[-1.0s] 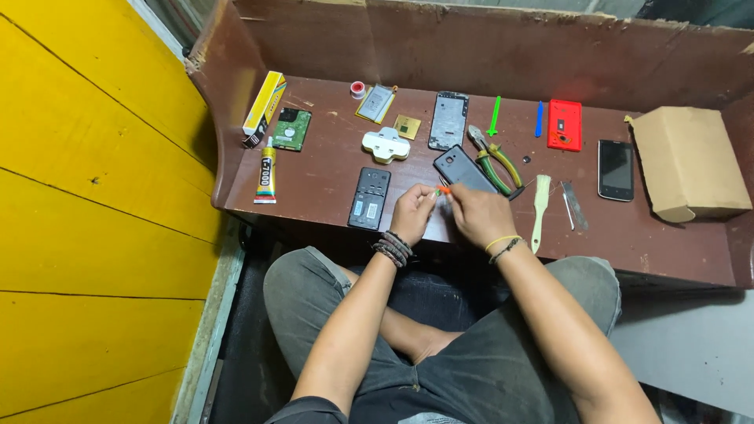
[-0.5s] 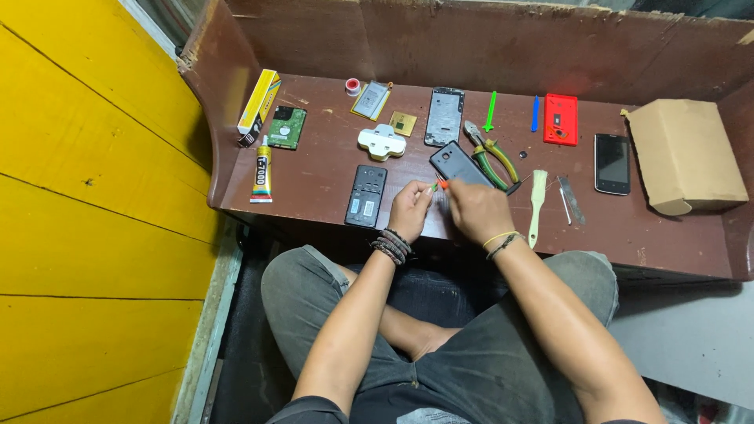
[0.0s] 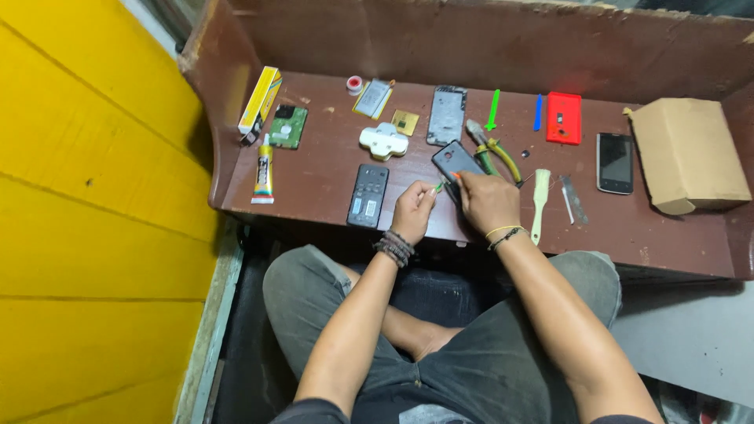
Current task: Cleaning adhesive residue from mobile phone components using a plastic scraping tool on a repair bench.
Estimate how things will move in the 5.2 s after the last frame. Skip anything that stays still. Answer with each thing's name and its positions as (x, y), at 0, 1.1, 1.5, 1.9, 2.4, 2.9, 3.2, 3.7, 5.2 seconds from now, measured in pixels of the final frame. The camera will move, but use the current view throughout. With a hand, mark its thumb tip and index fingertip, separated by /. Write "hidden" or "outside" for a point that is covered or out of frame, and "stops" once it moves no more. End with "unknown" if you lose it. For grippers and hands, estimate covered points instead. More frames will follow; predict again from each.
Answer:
orange plastic scraping tool: (457, 179) (486, 170) (488, 170) (486, 178) (428, 210) hidden hidden hidden (402, 197)
green plastic pry tool: (438, 187) (432, 196) (416, 197) stops
black phone with exposed back and white labels: (368, 196) (368, 196) (369, 195) (376, 198) (386, 195) stops
left hand: (430, 193)/(438, 192) (437, 201)/(432, 182) (382, 216)/(363, 192) (394, 226)/(371, 194) (395, 229)/(375, 189) (396, 227)/(379, 197) stops
right hand: (460, 184)/(461, 183) (492, 171)/(481, 162) (488, 175)/(483, 158) (483, 182)/(484, 173) (424, 213)/(430, 205) (406, 216)/(395, 207) (400, 213)/(393, 204) (400, 212)/(391, 203) (404, 214)/(399, 212)

